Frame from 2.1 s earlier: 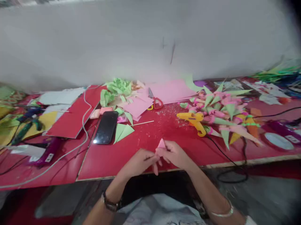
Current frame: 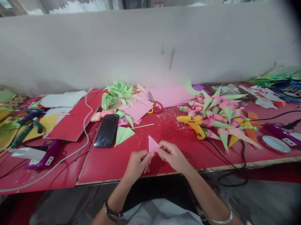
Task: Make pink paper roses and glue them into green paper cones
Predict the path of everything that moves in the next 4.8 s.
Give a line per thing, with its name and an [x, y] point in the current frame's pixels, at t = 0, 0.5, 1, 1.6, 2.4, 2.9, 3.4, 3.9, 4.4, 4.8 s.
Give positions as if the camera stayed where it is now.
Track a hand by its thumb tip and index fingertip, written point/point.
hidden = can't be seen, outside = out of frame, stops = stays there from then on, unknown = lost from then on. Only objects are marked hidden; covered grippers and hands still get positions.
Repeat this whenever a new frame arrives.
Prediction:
small folded pink paper triangle: [152, 145] [150, 143] [146, 140] [146, 139] [135, 134] stops
pink paper sheet: [138, 109] [138, 109] [138, 109] [135, 107] [150, 104] [173, 147] [167, 144] stops
left hand: [153, 153]/[148, 164] [147, 151]/[145, 160] [140, 150]/[144, 152] [148, 160]/[156, 151] [144, 149]/[141, 138] [160, 161]/[162, 141] [163, 159]/[161, 140] [164, 160]/[160, 138] [165, 162]/[161, 140] [164, 163]/[163, 148]
right hand: [156, 148]/[161, 154] [155, 142]/[161, 152] [143, 125]/[142, 118] [140, 113]/[136, 112] [164, 115]/[161, 116] [186, 156]/[182, 157] [167, 144]/[168, 146] [164, 142]/[168, 144] stops

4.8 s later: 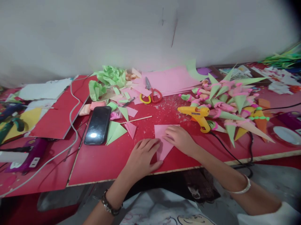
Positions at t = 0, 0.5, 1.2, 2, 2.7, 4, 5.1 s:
pink paper sheet: [164, 141] [164, 142] [166, 141] [167, 140] [170, 164] [160, 143] [160, 143]
left hand: [162, 161]/[162, 144] [159, 166]/[162, 141] [159, 166]/[162, 141] [163, 160]/[164, 140] [156, 154]/[163, 153] [148, 153]/[144, 157] [143, 163]/[154, 157]
right hand: [162, 136]/[168, 139] [168, 141]/[163, 137] [185, 150]/[177, 143] [177, 144]/[170, 134] [177, 153]/[164, 146] [164, 148]/[168, 149] [164, 145]/[170, 149]

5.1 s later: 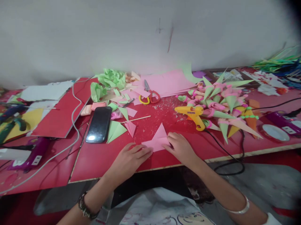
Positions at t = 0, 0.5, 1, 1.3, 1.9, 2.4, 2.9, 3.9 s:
pink paper sheet: [159, 140] [158, 140] [159, 141] [159, 141] [156, 141] [160, 141] [165, 141] [162, 143]
left hand: [143, 159]/[153, 154] [137, 159]/[147, 154] [135, 159]/[146, 155] [134, 160]/[146, 156] [153, 149]/[156, 144] [156, 149]/[153, 134] [156, 144]/[156, 134] [157, 144]/[157, 132]
right hand: [163, 142]/[168, 146] [164, 156]/[152, 153] [189, 152]/[172, 148] [175, 145]/[165, 136] [163, 144]/[161, 150] [163, 130]/[158, 130] [165, 130]/[161, 129] [170, 139]/[167, 134]

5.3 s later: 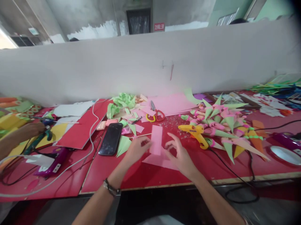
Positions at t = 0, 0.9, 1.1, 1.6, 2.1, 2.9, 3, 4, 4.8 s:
pink paper sheet: [161, 161] [158, 153] [163, 161] [168, 168] [168, 168] [163, 161] [163, 161] [162, 159] [163, 161]
pink paper strip: [156, 140] [130, 107] stops
left hand: [153, 142]/[151, 148] [155, 174]/[165, 149] [154, 179]/[162, 164] [161, 189]/[164, 167] [155, 174]/[163, 168] [154, 163]/[149, 170] [153, 162]/[148, 169] [149, 167]/[154, 160] [149, 167]/[153, 157]
right hand: [166, 150]/[168, 135] [171, 158]/[164, 158] [176, 164]/[165, 164] [178, 165]/[176, 168] [181, 175]/[173, 171] [173, 159]/[178, 166] [173, 158]/[177, 164] [166, 170]/[159, 166] [186, 176]/[176, 167]

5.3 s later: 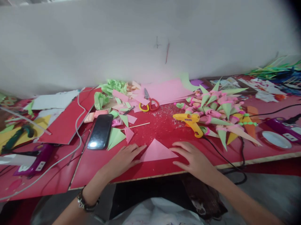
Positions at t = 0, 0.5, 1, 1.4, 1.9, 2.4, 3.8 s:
pink paper sheet: [157, 152] [160, 151] [158, 150] [158, 156] [160, 155] [160, 162] [146, 143]
left hand: [141, 160]/[147, 146] [154, 158]/[157, 146] [155, 149]/[151, 150] [147, 146]/[145, 151] [145, 150]/[145, 148] [148, 156]/[142, 173] [143, 147]/[136, 129]
right hand: [175, 160]/[170, 151] [164, 157]/[157, 145] [160, 148]/[160, 151] [165, 149]/[175, 157] [172, 146]/[176, 152] [168, 146]/[169, 152] [152, 150]/[150, 141]

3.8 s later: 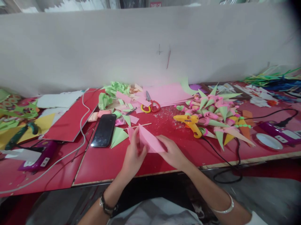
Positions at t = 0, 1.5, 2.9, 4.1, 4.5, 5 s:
pink paper sheet: [149, 141] [143, 123] [141, 117] [144, 119] [145, 122] [143, 125]
left hand: [146, 145]/[139, 128] [136, 120]/[137, 122] [136, 120]/[135, 116] [141, 123]/[141, 127] [142, 128]/[142, 130] [144, 126]/[145, 130]
right hand: [155, 148]/[152, 139] [158, 129]/[144, 122] [149, 121]/[149, 123] [145, 125]/[146, 127] [145, 127]/[145, 127] [143, 131]/[142, 129]

